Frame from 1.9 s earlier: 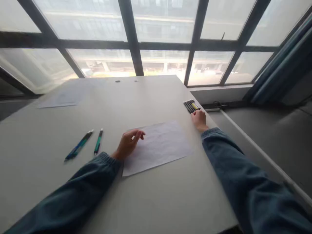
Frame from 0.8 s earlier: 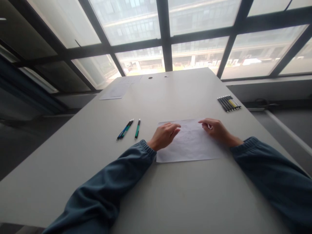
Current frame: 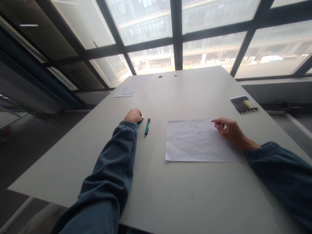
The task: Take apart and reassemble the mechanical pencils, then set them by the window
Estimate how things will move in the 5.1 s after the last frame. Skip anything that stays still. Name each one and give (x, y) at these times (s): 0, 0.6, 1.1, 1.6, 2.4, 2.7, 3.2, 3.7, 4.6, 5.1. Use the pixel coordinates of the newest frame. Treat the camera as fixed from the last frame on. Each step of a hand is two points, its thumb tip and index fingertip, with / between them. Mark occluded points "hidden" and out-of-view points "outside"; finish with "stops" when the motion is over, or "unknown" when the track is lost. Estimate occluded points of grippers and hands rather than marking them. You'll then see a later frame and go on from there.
blue and black mechanical pencil: hidden hidden (195, 121) (203, 122) stops
left hand: (142, 121)/(142, 119) (141, 119)/(142, 116) (185, 115)/(183, 112) (188, 123)/(186, 119) stops

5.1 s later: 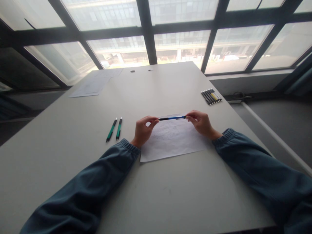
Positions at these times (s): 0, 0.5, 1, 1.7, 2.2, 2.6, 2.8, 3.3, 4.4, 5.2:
left hand: (159, 120)/(158, 120) (159, 120)/(158, 120) (159, 120)/(158, 121) (159, 120)/(159, 123) (159, 120)/(159, 123) (159, 120)/(159, 124) (159, 120)/(159, 124) stops

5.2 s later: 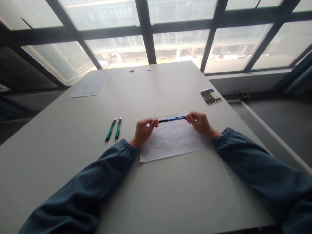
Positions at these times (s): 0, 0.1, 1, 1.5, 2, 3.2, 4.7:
left hand: (158, 120)/(158, 126) (158, 120)/(158, 126) (157, 119)/(158, 127) (158, 120)/(158, 126) (160, 122)/(159, 116) (162, 125)/(161, 122) (160, 125)/(160, 122)
right hand: (186, 115)/(188, 122) (186, 116)/(188, 122) (186, 116)/(188, 122) (186, 115)/(188, 122) (179, 122)/(179, 122) stops

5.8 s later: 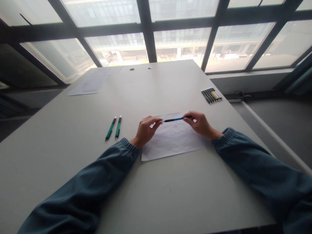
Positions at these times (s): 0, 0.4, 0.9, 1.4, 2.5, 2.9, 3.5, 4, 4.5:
thin inner refill tube: hidden hidden (166, 124) (167, 125) (168, 128) (168, 128) (168, 128) (170, 127) (172, 129)
left hand: (162, 122)/(163, 121) (163, 124)/(166, 123) (160, 125)/(163, 126) (163, 126)/(165, 126) (163, 125)/(163, 121) (163, 125)/(161, 125) (160, 123)/(163, 122) (164, 129)/(163, 130) (165, 130)/(164, 130)
right hand: (183, 119)/(183, 119) (184, 118)/(183, 117) (187, 117)/(186, 116) (189, 117)/(188, 116) (182, 122)/(181, 120) (182, 119)/(181, 118) (185, 119)/(182, 118) (185, 118)/(182, 118) (180, 128)/(181, 130)

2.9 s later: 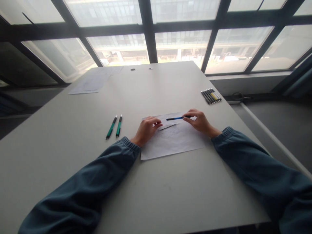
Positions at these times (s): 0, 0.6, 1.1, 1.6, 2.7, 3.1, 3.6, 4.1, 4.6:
thin inner refill tube: (169, 127) (169, 127) (171, 126) (173, 128) (177, 126) (176, 126) (176, 126) (175, 122) (174, 124)
right hand: (183, 118)/(182, 117) (185, 119)/(183, 117) (185, 117)/(183, 118) (180, 127)/(182, 129) (186, 120)/(185, 123) (184, 124)/(184, 126) (184, 124)/(184, 127) (183, 121)/(184, 124) (182, 122)/(183, 125)

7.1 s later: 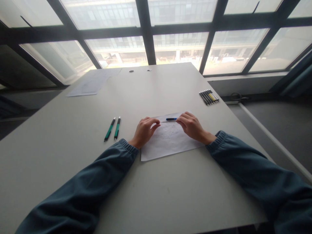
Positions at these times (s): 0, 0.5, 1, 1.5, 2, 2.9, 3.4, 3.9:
blue and black mechanical pencil: (173, 119) (173, 119) (173, 119) (173, 119) (173, 119) (177, 119) (182, 115) (181, 115)
thin inner refill tube: (168, 122) (168, 124) (169, 125) (169, 127) (169, 126) (169, 123) (162, 115) (163, 116)
left hand: (160, 125)/(160, 123) (162, 125)/(160, 124) (163, 127)/(162, 126) (163, 128)/(164, 128) (162, 126)/(163, 127) (161, 124)/(161, 124) (154, 118)/(154, 119) (155, 119)/(155, 119)
right hand: (178, 122)/(177, 125) (177, 122)/(177, 125) (176, 124)/(176, 127) (175, 127)/(175, 130) (180, 118)/(177, 119) (180, 121)/(177, 120) (184, 115)/(181, 115) (183, 116)/(181, 116)

